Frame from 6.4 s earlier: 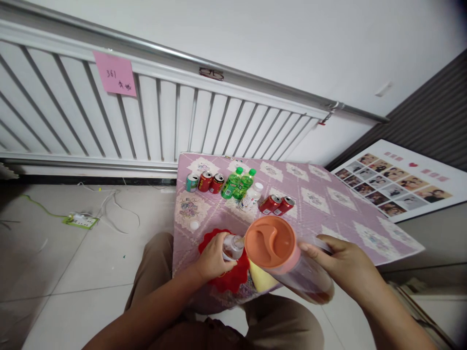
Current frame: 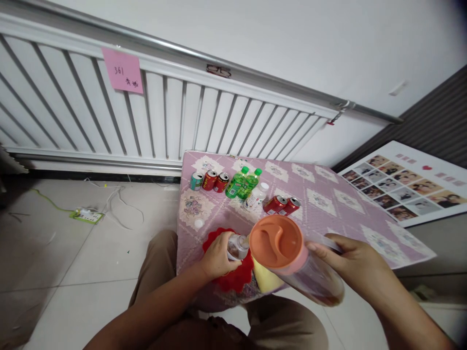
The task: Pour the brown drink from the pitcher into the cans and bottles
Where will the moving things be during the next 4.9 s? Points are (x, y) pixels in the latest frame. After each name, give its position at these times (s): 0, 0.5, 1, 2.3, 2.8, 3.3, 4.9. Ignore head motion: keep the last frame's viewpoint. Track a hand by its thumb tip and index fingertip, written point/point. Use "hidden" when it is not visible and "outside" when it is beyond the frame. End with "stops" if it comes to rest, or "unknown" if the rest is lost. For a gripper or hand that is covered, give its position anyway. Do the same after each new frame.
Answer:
clear pitcher with orange lid: (296, 262) (295, 262) hidden (290, 256) (293, 246) (267, 210) (252, 209)

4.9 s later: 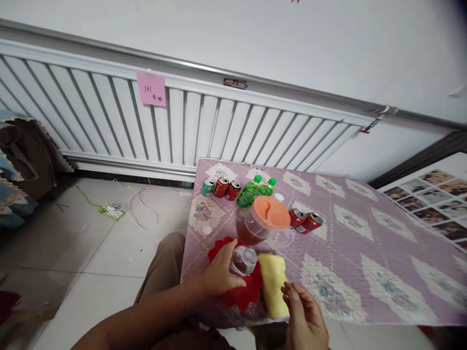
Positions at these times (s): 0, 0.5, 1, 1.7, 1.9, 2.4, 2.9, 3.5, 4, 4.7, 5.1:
white bottle cap: (207, 229) (207, 228) (207, 241) (252, 296) (270, 264) (252, 256) (250, 257) (250, 254) (249, 256) (248, 258) (243, 256)
left hand: (241, 286)/(237, 242) (205, 233)/(207, 225) (209, 250)/(211, 239) (228, 298)/(230, 274) (234, 279)/(233, 242) (247, 275)/(245, 247) (248, 276)/(245, 250) (247, 273)/(245, 248) (244, 271)/(244, 247) (246, 270)/(245, 249) (244, 274)/(244, 247)

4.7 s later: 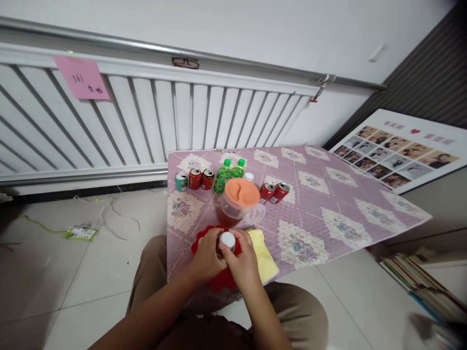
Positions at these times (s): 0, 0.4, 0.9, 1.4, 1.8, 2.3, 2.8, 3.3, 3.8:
small clear plastic bottle: (223, 247) (223, 249) (225, 248) (223, 243) (234, 254) (233, 249) (226, 252) (219, 256) (240, 270)
white bottle cap: (228, 240) (225, 240) (223, 237) (208, 223) (221, 233) (214, 227) (210, 234) (207, 241) (235, 254)
yellow sponge cloth: (262, 256) (262, 256) (256, 255) (266, 259) (247, 253) (242, 275) (287, 274) (263, 265) (268, 268)
left hand: (227, 252)/(224, 233) (226, 255)/(223, 231) (228, 256)/(223, 231) (222, 245)/(213, 223) (235, 261)/(227, 229) (234, 254)/(220, 221) unknown
right hand: (224, 242)/(227, 231) (248, 245)/(249, 233) (261, 262)/(268, 249) (265, 264)/(268, 257) (247, 274)/(250, 245) (248, 277)/(240, 256) (292, 280)/(289, 267) (271, 265)/(274, 253) (230, 285)/(236, 249)

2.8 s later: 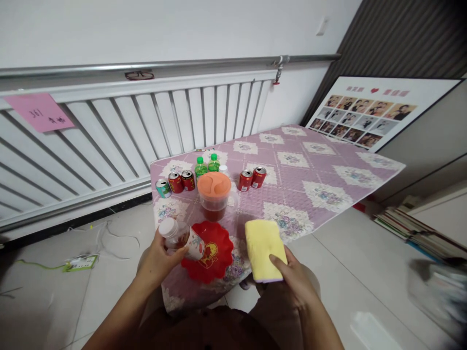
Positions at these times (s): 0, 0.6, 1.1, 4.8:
small clear plastic bottle: (196, 242) (193, 248) (214, 256) (281, 189)
white bottle cap: (182, 229) (182, 237) (213, 242) (287, 177)
yellow sponge cloth: (266, 250) (248, 247) (253, 247) (253, 247)
right hand: (267, 253)/(267, 242) (254, 246)/(256, 234) (213, 273)/(213, 237) (277, 196)/(288, 193)

